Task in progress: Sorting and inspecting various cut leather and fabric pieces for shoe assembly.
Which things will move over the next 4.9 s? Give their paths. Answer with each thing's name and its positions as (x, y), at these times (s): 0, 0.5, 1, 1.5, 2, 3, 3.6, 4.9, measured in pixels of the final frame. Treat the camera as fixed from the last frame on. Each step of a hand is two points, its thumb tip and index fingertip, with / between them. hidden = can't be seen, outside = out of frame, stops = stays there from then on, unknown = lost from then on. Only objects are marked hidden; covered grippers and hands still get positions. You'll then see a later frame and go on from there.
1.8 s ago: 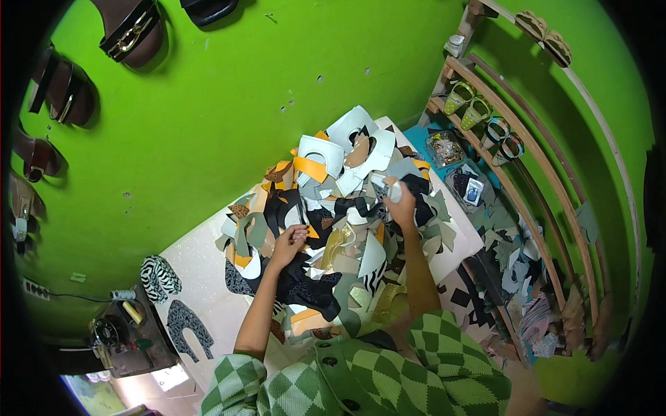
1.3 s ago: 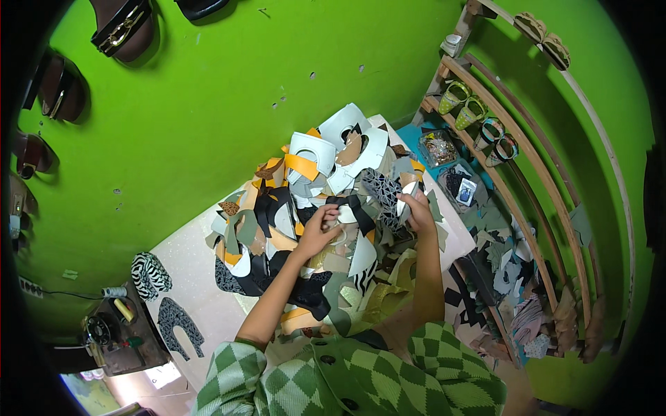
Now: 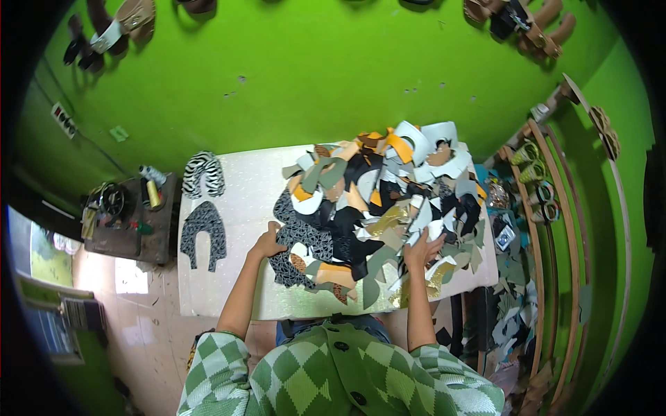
grey-black patterned U-shaped fabric piece: (302, 241) (268, 258) (271, 257) (266, 260) (266, 260) hidden hidden hidden
grey-black patterned U-shaped fabric piece: (284, 208) (284, 208) (287, 209) (269, 224) (262, 233) (267, 249) stops
left hand: (288, 248)/(279, 226) (259, 255)/(260, 244) (256, 263)/(252, 251) (258, 245)/(257, 239) (245, 247)/(246, 242) (246, 254)/(243, 249) (266, 270)/(261, 253) (261, 268)/(258, 252)
right hand: (409, 245)/(430, 228) (299, 234)/(302, 215) (294, 227)/(300, 207) (264, 239)/(270, 242) (279, 231)/(281, 229) (287, 240)/(285, 236) (282, 259)/(273, 247) (284, 257)/(277, 244)

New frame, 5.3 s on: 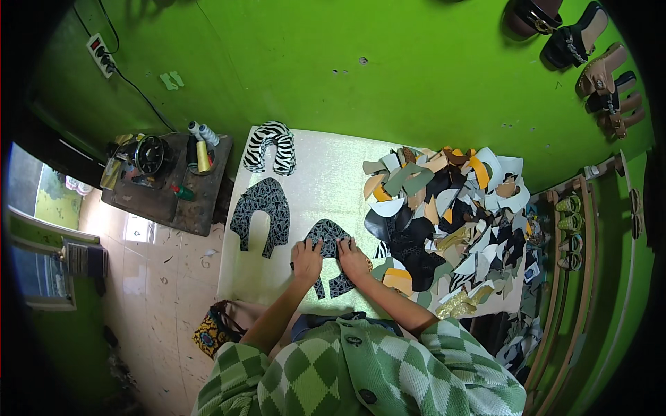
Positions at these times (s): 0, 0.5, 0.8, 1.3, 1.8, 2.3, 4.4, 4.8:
left hand: (319, 257)/(320, 243) (320, 257)/(319, 241) (303, 245)/(295, 236) (305, 237)/(301, 235) (306, 237)/(302, 236) (304, 232)/(300, 230) (318, 243)/(309, 234) (319, 241)/(310, 234)
right hand: (344, 255)/(341, 240) (346, 249)/(341, 239) (348, 238)/(351, 226) (346, 236)/(351, 230) (347, 232)/(350, 228) (347, 227)/(350, 226) (337, 237)/(346, 235) (332, 238)/(344, 234)

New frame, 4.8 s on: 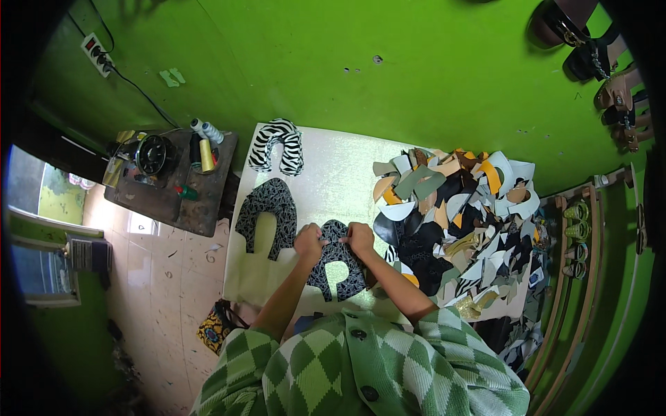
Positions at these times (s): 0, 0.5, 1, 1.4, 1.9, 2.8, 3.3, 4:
grey-black patterned U-shaped fabric piece: (335, 244) (335, 245) (334, 246) (334, 242) (335, 243) (324, 240) (273, 207) (273, 200)
left hand: (325, 243)/(317, 237) (330, 245)/(318, 237) (331, 246)/(318, 236) (329, 241)/(319, 233) (311, 250)/(303, 243) (301, 228)/(300, 230) (258, 202)/(256, 201) (257, 198)/(253, 197)
right hand: (339, 241)/(351, 237) (336, 244)/(349, 238) (339, 243)/(351, 238) (340, 240)/(351, 237) (365, 240)/(368, 234) (347, 232)/(349, 236) (301, 217)/(302, 218) (299, 204)/(303, 207)

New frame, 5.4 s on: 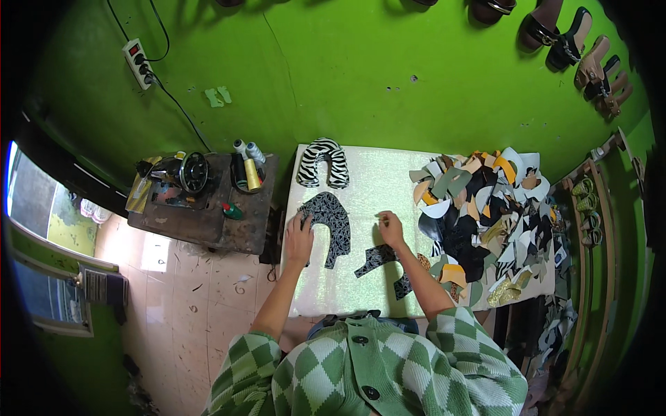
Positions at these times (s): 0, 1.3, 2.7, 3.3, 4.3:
grey-black patterned U-shaped fabric piece: (383, 257) (383, 257) (399, 248) (406, 247) (395, 240)
olive and black leather piece: hidden (484, 266) (478, 250) (476, 264) (476, 264)
left hand: (312, 233)/(311, 216) (360, 276)/(356, 269) (391, 265)/(388, 251) (405, 248)/(402, 237) (377, 239)/(372, 235)
right hand: (381, 222)/(381, 214) (439, 260)/(439, 250) (488, 247)/(490, 244) (415, 247)/(414, 235) (414, 241)/(417, 239)

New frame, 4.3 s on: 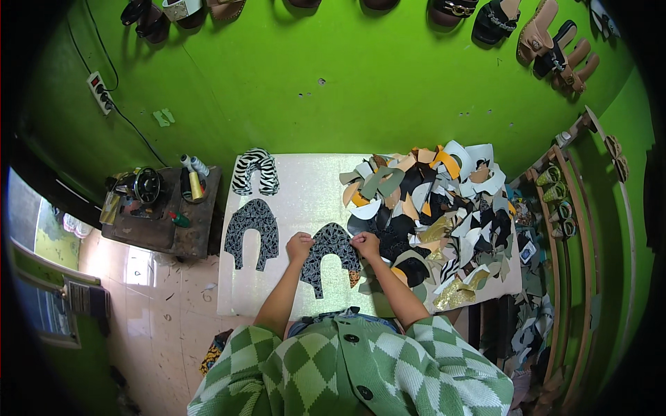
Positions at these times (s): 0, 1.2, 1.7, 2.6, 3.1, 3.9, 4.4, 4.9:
left hand: (314, 242)/(309, 239) (325, 262)/(326, 246) (331, 265)/(328, 247) (331, 265)/(329, 248) (333, 263)/(330, 245) (332, 261)/(331, 244) (306, 246)/(301, 238) (314, 250)/(307, 249)
right hand: (350, 243)/(354, 240) (346, 259)/(341, 246) (344, 262)/(342, 248) (341, 262)/(336, 248) (343, 261)/(339, 246) (352, 261)/(347, 247) (350, 245)/(356, 239) (349, 247)/(354, 249)

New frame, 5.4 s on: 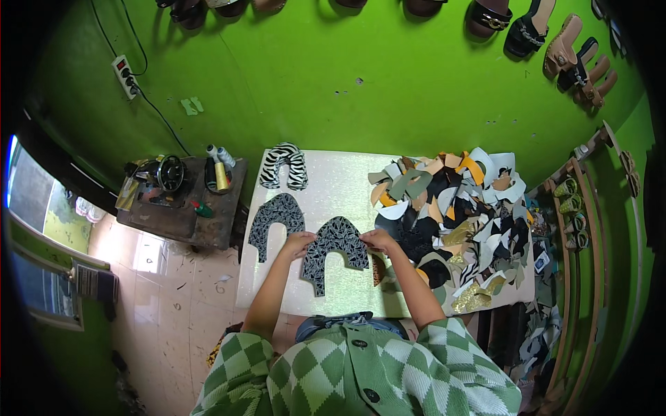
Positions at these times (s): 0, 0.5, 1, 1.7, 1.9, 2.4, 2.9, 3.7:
grey-black patterned U-shaped fabric piece: (336, 238) (279, 216) (282, 212) stops
olive and black leather piece: (435, 267) (435, 267) (435, 267) (435, 267) (435, 267) (435, 267) (434, 267) (451, 264)
left hand: (316, 238)/(316, 239) (265, 213)/(264, 213) (267, 211)/(265, 209) (266, 213)/(262, 212) (266, 216)/(261, 214) (300, 255)/(304, 244) (350, 273)/(353, 265) (438, 273)/(430, 260)
right hand: (359, 238)/(359, 241) (302, 219)/(303, 223) (307, 214)/(310, 215) (306, 217)/(311, 215) (313, 219)/(316, 216) (374, 270)/(375, 264) (430, 286)/(441, 272) (464, 273)/(467, 269)

